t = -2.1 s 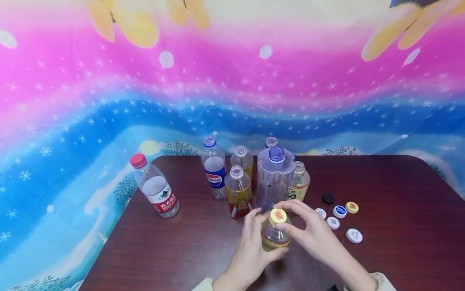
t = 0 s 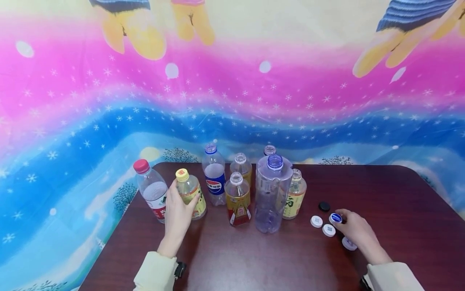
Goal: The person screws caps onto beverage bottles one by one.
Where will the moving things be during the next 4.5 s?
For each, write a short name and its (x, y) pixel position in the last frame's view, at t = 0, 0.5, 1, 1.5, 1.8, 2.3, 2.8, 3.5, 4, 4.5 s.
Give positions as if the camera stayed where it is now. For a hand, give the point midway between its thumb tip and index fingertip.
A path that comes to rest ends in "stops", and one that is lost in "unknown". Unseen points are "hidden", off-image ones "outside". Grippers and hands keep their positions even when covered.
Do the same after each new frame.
blue-label Pepsi bottle: (214, 176) (214, 176) (214, 176) (214, 176) (214, 176) (214, 176) (213, 178) (203, 198) (226, 219) (253, 222)
blue and white Pepsi cap: (336, 218) (337, 220) (337, 222) (338, 221) (338, 219) (337, 218) (336, 215) (333, 204) (322, 200) (311, 202)
left hand: (188, 188) (189, 185) (188, 185) (194, 183) (204, 171) (213, 160) (212, 165) (196, 185) (224, 202) (255, 209)
right hand: (338, 218) (339, 220) (340, 223) (341, 221) (342, 220) (341, 218) (340, 215) (336, 205) (324, 199) (311, 202)

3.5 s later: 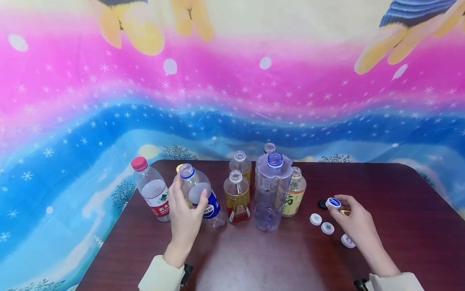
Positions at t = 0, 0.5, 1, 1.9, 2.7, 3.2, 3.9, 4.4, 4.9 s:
blue-label Pepsi bottle: (202, 196) (226, 218) (252, 221) (273, 223) stops
blue and white Pepsi cap: (333, 203) (323, 199) (312, 201) (289, 193) (278, 194) stops
left hand: (195, 183) (223, 201) (255, 208) (280, 213) stops
right hand: (336, 203) (324, 198) (311, 201) (289, 193) (277, 193) stops

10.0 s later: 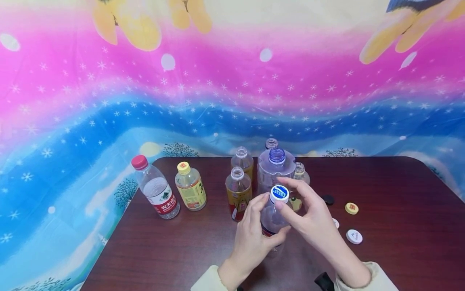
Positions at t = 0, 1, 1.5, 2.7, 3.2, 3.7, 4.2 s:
blue-label Pepsi bottle: (274, 220) (274, 220) (274, 220) (274, 222) (269, 225) (230, 221) (209, 195)
blue and white Pepsi cap: (279, 193) (279, 193) (279, 194) (278, 196) (275, 198) (225, 194) (201, 169)
left hand: (282, 213) (281, 214) (281, 213) (279, 215) (271, 219) (230, 214) (205, 189)
right hand: (279, 192) (280, 192) (279, 192) (279, 194) (280, 196) (327, 197) (338, 212)

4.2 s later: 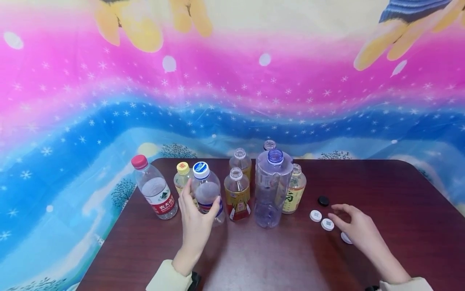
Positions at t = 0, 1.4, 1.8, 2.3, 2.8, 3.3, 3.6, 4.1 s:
blue-label Pepsi bottle: (209, 195) (210, 175) stops
blue and white Pepsi cap: (201, 169) (205, 149) stops
red and gold label bottle: (238, 196) (238, 196) (238, 196) (238, 196) (238, 195) (239, 196) (238, 198) (238, 211)
white cap with QR code: (328, 224) (327, 224) (328, 224) (331, 218) (330, 213) (325, 211) (322, 210) (325, 205)
left hand: (205, 189) (208, 168) (208, 167) (212, 175) (239, 187) (240, 187) (239, 189) (240, 200)
right hand: (334, 212) (329, 225) (330, 226) (334, 220) (331, 215) (326, 212) (323, 211) (324, 204)

